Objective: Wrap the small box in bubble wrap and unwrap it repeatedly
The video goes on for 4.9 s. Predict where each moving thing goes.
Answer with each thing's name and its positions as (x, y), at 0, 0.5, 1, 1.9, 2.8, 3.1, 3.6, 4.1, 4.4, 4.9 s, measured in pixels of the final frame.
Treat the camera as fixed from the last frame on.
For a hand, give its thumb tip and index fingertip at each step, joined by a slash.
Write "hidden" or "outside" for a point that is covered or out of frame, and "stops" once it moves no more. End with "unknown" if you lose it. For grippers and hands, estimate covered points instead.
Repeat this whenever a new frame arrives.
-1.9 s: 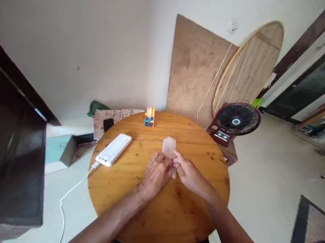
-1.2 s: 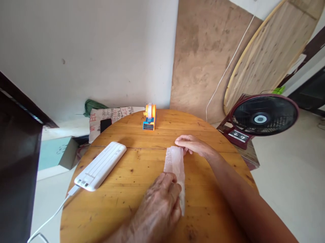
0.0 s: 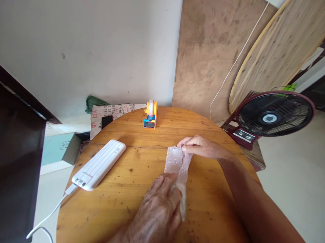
pinkish bubble wrap sheet: (178, 171) (179, 172) (178, 172) (176, 170) (174, 172) (175, 175) (174, 185) (171, 212) (172, 215) (165, 217)
left hand: (173, 202)/(180, 203) (173, 203)/(179, 203) (171, 206)/(180, 201) (173, 204)/(185, 184) (174, 202)/(185, 187) (174, 200)/(184, 188) (171, 199)/(172, 186) (169, 199)/(171, 178) (167, 201)/(171, 195) (155, 223)/(169, 195)
right hand: (183, 147)/(190, 157) (181, 149)/(178, 153) (179, 137)/(176, 144) (180, 140)/(176, 145) (174, 150)/(168, 136) (174, 157)/(165, 140) (173, 171)/(165, 150) (176, 213)/(164, 185) (175, 224)/(166, 189) (176, 231)/(165, 206)

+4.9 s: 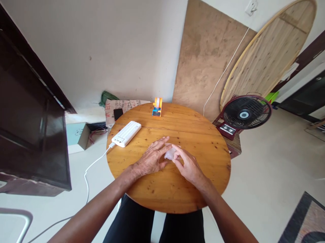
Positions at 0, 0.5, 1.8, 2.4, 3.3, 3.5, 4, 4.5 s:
pinkish bubble wrap sheet: (171, 155) (174, 154) (177, 137) (176, 137) (177, 141) (178, 141) (175, 142) (171, 141)
left hand: (164, 162)/(172, 146) (167, 157)/(176, 148) (179, 140)/(181, 136) (179, 140)/(180, 133) (181, 142)/(182, 137) (181, 144)/(182, 138) (178, 138)/(177, 135) (174, 133)/(175, 133)
right hand: (176, 159)/(171, 146) (183, 168)/(182, 151) (178, 141)/(175, 133) (179, 137)/(178, 130) (183, 134)/(182, 131) (184, 134)/(183, 135) (181, 138)/(176, 139) (177, 144)/(172, 139)

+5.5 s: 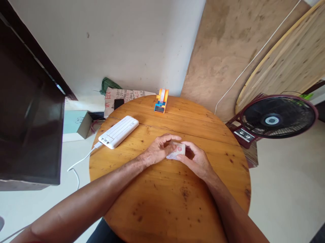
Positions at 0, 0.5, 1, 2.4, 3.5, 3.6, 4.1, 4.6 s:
left hand: (181, 146)/(183, 141) (178, 155)/(184, 152) (172, 146)/(179, 142) (173, 144)/(176, 142) (178, 146)/(179, 143) (179, 147)/(179, 145) (180, 148)/(180, 146) (177, 146)/(175, 138)
right hand: (179, 156)/(179, 145) (180, 161)/(182, 138) (183, 159)/(181, 148) (183, 157)/(190, 144) (183, 157)/(179, 149) (183, 157)/(178, 150) (182, 159)/(181, 150) (181, 160)/(184, 138)

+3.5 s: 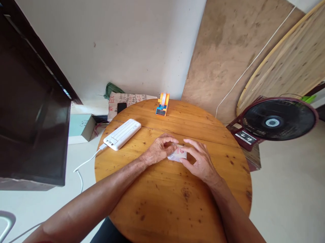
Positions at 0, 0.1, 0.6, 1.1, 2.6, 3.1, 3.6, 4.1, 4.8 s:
left hand: (178, 148)/(180, 145) (179, 148)/(180, 146) (181, 150)/(180, 147) (178, 147)/(176, 140) (166, 144)/(170, 135) (168, 143)/(171, 137) (175, 147)/(176, 135) (178, 151)/(178, 137) (178, 156)/(179, 140)
right hand: (183, 158)/(180, 151) (183, 158)/(178, 151) (182, 160)/(181, 152) (182, 161)/(184, 140) (205, 139)/(197, 137) (206, 139)/(197, 138) (202, 140)/(195, 139) (201, 139)/(194, 140) (190, 152)/(188, 145)

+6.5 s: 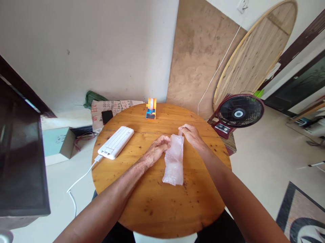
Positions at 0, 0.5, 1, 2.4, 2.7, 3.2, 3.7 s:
pinkish bubble wrap sheet: (174, 160) (174, 161) (174, 160) (172, 151) (172, 151) (175, 152) (170, 166)
left hand: (170, 147)/(170, 144) (178, 154)/(178, 147) (171, 147)/(175, 142) (159, 141)/(160, 136) (170, 152)/(170, 149) (167, 176)/(170, 183) (179, 201)/(175, 207)
right hand: (181, 128)/(180, 132) (175, 145)/(178, 143) (182, 146)/(183, 147) (190, 142)/(188, 143) (191, 144)/(189, 140) stops

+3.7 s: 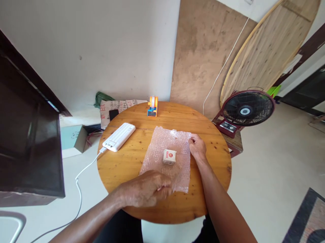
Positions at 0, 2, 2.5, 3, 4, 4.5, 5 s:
small white box with red print: (170, 157) hidden (203, 145) stops
left hand: (170, 189)/(166, 195) (179, 183)/(188, 172) (181, 183)/(189, 174) unknown

